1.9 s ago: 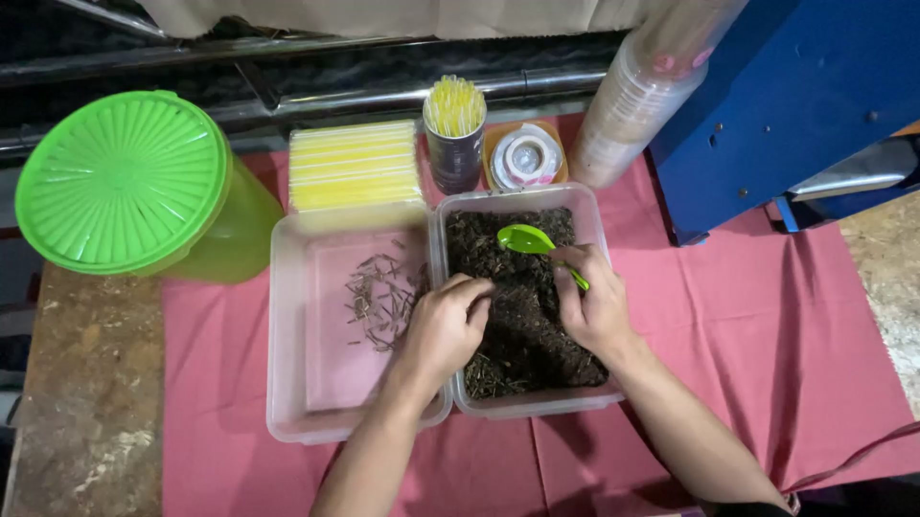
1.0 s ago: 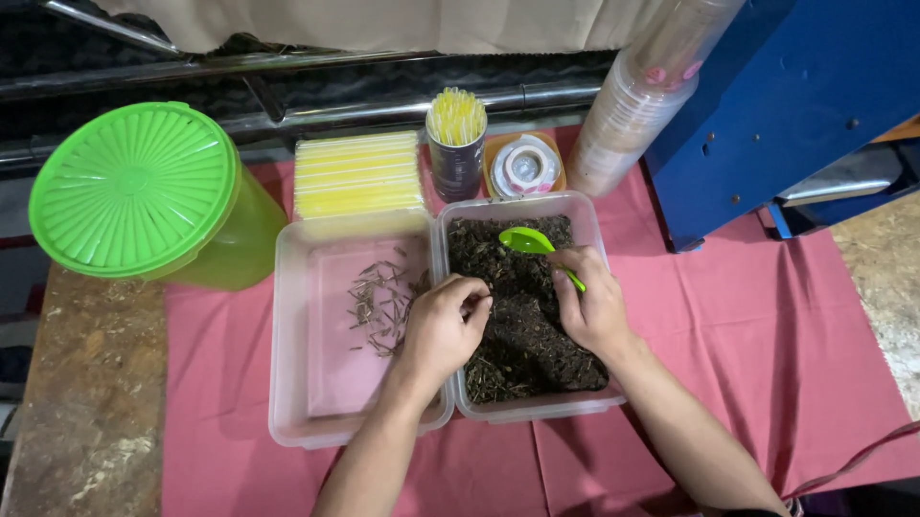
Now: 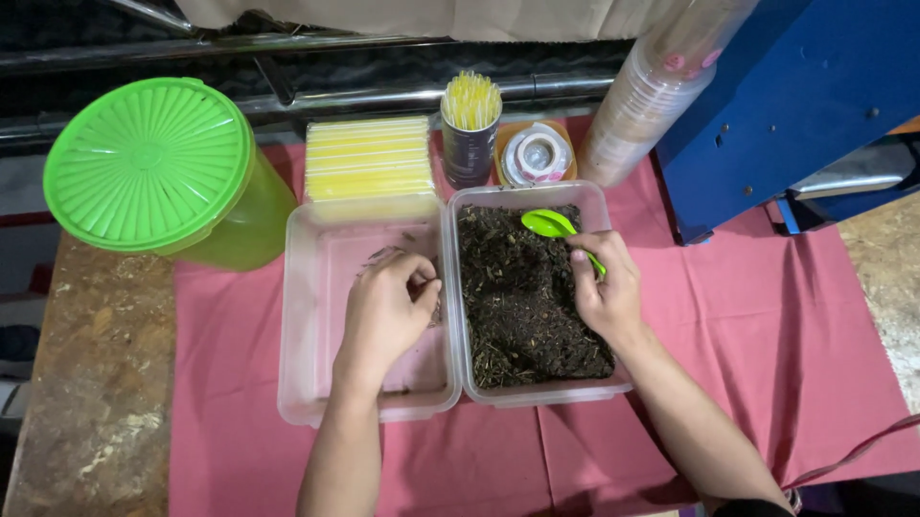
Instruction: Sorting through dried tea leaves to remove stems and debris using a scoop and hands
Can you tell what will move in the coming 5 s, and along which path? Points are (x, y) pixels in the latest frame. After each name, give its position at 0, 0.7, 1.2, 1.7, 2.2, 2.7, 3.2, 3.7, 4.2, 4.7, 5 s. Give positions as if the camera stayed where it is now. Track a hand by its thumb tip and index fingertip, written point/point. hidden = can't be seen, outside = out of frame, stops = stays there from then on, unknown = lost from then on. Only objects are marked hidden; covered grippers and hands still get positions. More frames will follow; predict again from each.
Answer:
green plastic scoop: (559, 228) (549, 243) (546, 231) (546, 244) (551, 271) (548, 267) (521, 357) (542, 289) (524, 350) (546, 280) (565, 276)
left hand: (437, 287)/(433, 280) (409, 298)/(406, 293) (480, 312)/(465, 317) (479, 308)/(462, 315) (479, 309)/(463, 314) (476, 310)/(463, 317) (477, 297)/(469, 308) stops
right hand: (579, 249)/(568, 238) (572, 254)/(560, 247) (559, 258)/(548, 241) (565, 263)/(551, 254) (569, 267)/(560, 271) (575, 252)/(562, 260) (514, 319)/(523, 344) (564, 253)/(550, 272) (520, 312)/(523, 330) (571, 239)/(555, 263) (588, 240)/(576, 260)

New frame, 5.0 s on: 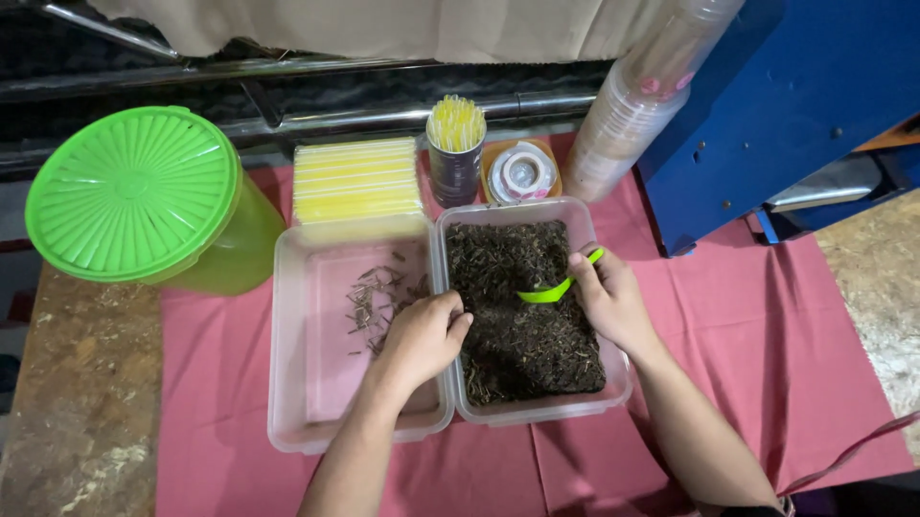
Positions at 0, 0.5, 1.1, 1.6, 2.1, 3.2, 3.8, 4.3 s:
green plastic scoop: (555, 292) (544, 268) (545, 265) (541, 261) (539, 270) (534, 280) stops
left hand: (470, 316)/(460, 325) (476, 313)/(475, 305) (480, 314)/(475, 310) (482, 313)/(473, 307) (480, 312)/(475, 305) (481, 314)/(472, 314) (478, 313)/(482, 290) (482, 306)/(484, 300)
right hand: (576, 256)/(565, 275) (577, 267)/(566, 264) (568, 273)/(559, 273) (563, 280)/(552, 272) (560, 278)/(552, 276) (564, 267)/(552, 269) stops

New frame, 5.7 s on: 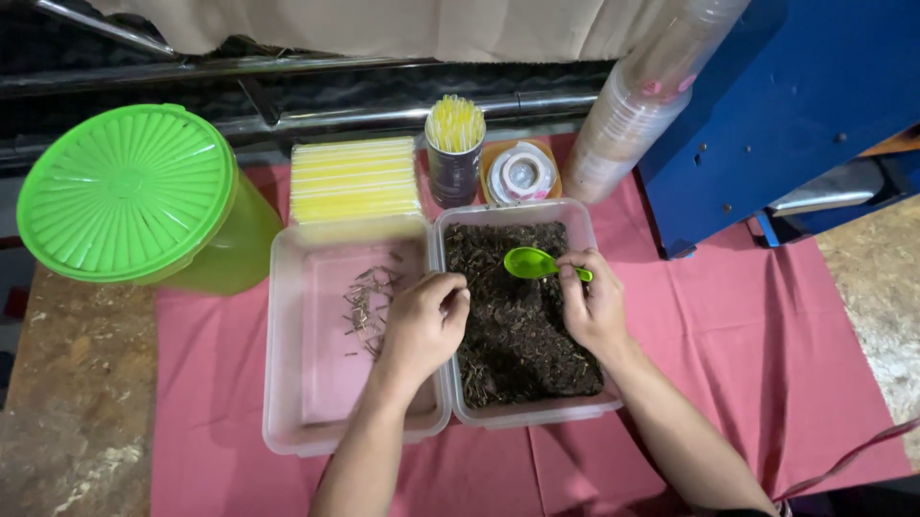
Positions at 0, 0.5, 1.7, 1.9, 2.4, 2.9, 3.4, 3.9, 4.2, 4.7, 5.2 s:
left hand: (467, 292)/(472, 291) (466, 292)/(471, 292) (470, 300)/(470, 297) (472, 299)/(472, 297) (476, 302)/(473, 302) (473, 301)/(476, 300) (428, 301)/(431, 301) (404, 319)/(404, 324) (425, 323)/(424, 321) (470, 321)/(465, 328) (470, 319)/(467, 327)
right hand: (566, 264)/(558, 264) (566, 264)/(557, 265) (563, 266)/(554, 265) (564, 265)/(554, 266) (559, 268)/(549, 265) (559, 268)/(547, 265) (558, 274)/(546, 268) (560, 273)/(546, 268) (555, 271)/(545, 264) (549, 270)/(535, 259) (549, 274)/(535, 264)

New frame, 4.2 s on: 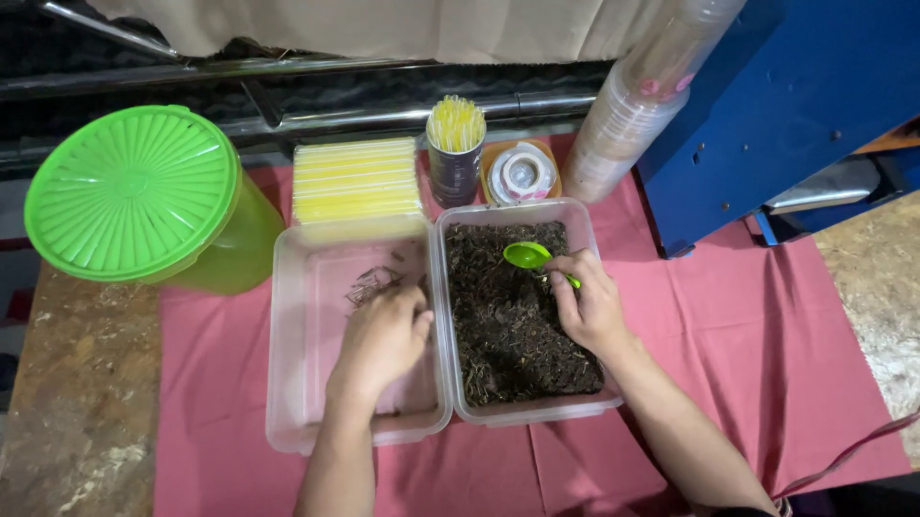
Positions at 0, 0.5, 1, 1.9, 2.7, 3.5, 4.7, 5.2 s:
green plastic scoop: (536, 258) (527, 257) (525, 261) (511, 261) (515, 275) stops
left hand: (426, 322)/(426, 320) (472, 321)/(466, 328) (471, 319)/(468, 327) (471, 320)/(466, 327) (473, 320)/(474, 290) (477, 324)/(477, 295) (478, 326)/(479, 292) (475, 325)/(469, 271)
right hand: (555, 271)/(545, 264) (550, 269)/(536, 259) (549, 273)/(535, 264) (531, 282)/(519, 272) (540, 280)/(526, 275) stops

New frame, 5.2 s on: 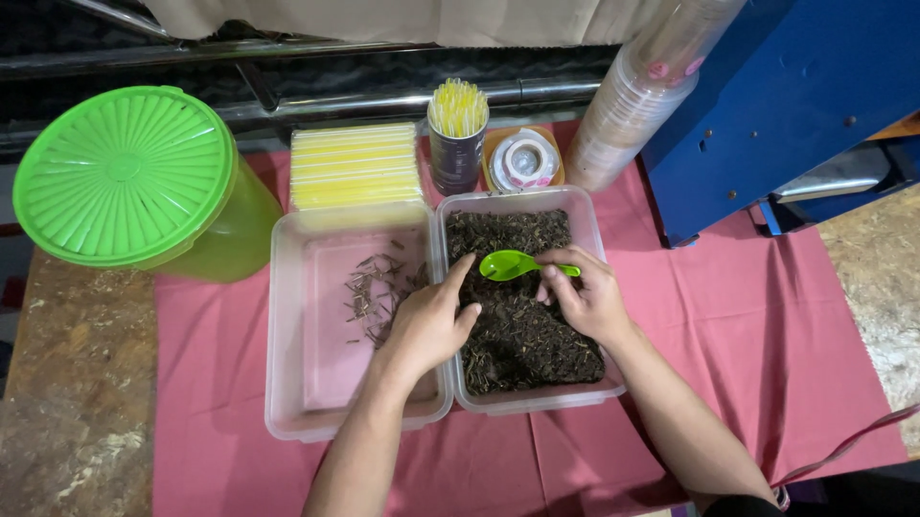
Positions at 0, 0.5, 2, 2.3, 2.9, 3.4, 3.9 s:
green plastic scoop: (519, 264) (514, 280) (525, 252) (519, 260) (525, 254) (529, 250) (530, 248)
left hand: (478, 314)/(472, 259) (483, 308)/(472, 296) (470, 312)/(463, 319) (435, 309)/(437, 315) (413, 300)/(418, 301) (411, 302)/(413, 300) (388, 313)/(384, 321)

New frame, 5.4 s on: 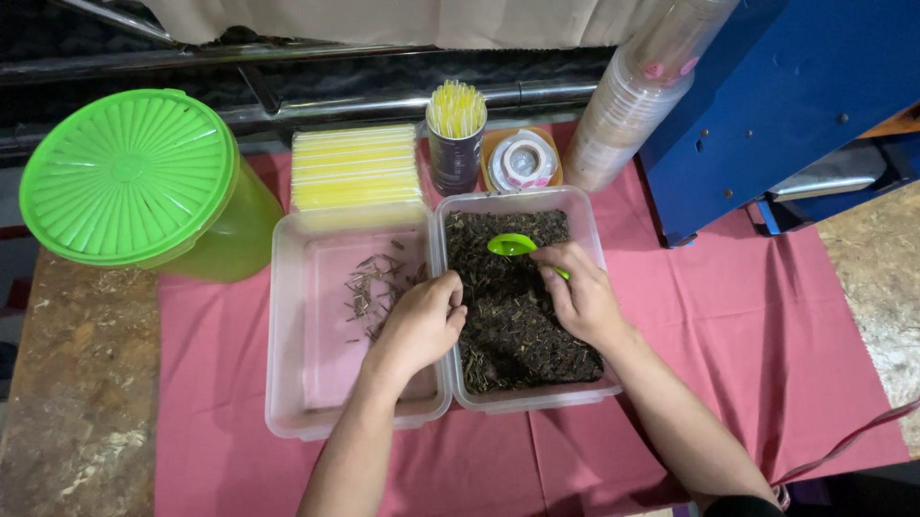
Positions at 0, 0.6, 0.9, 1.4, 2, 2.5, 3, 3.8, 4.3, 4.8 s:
green plastic scoop: (522, 246) (511, 259) (512, 256) (534, 241) (518, 249) (517, 243) (534, 246) (523, 268) (535, 262) (545, 256)
right hand: (547, 266)/(531, 254) (543, 274)/(525, 263) (546, 274)/(527, 261) (554, 262)/(543, 248) (533, 273)/(524, 261) (534, 271)/(523, 255) (553, 262)/(541, 249) (539, 281)/(530, 272) (561, 270)/(549, 265) (562, 260)/(556, 259)

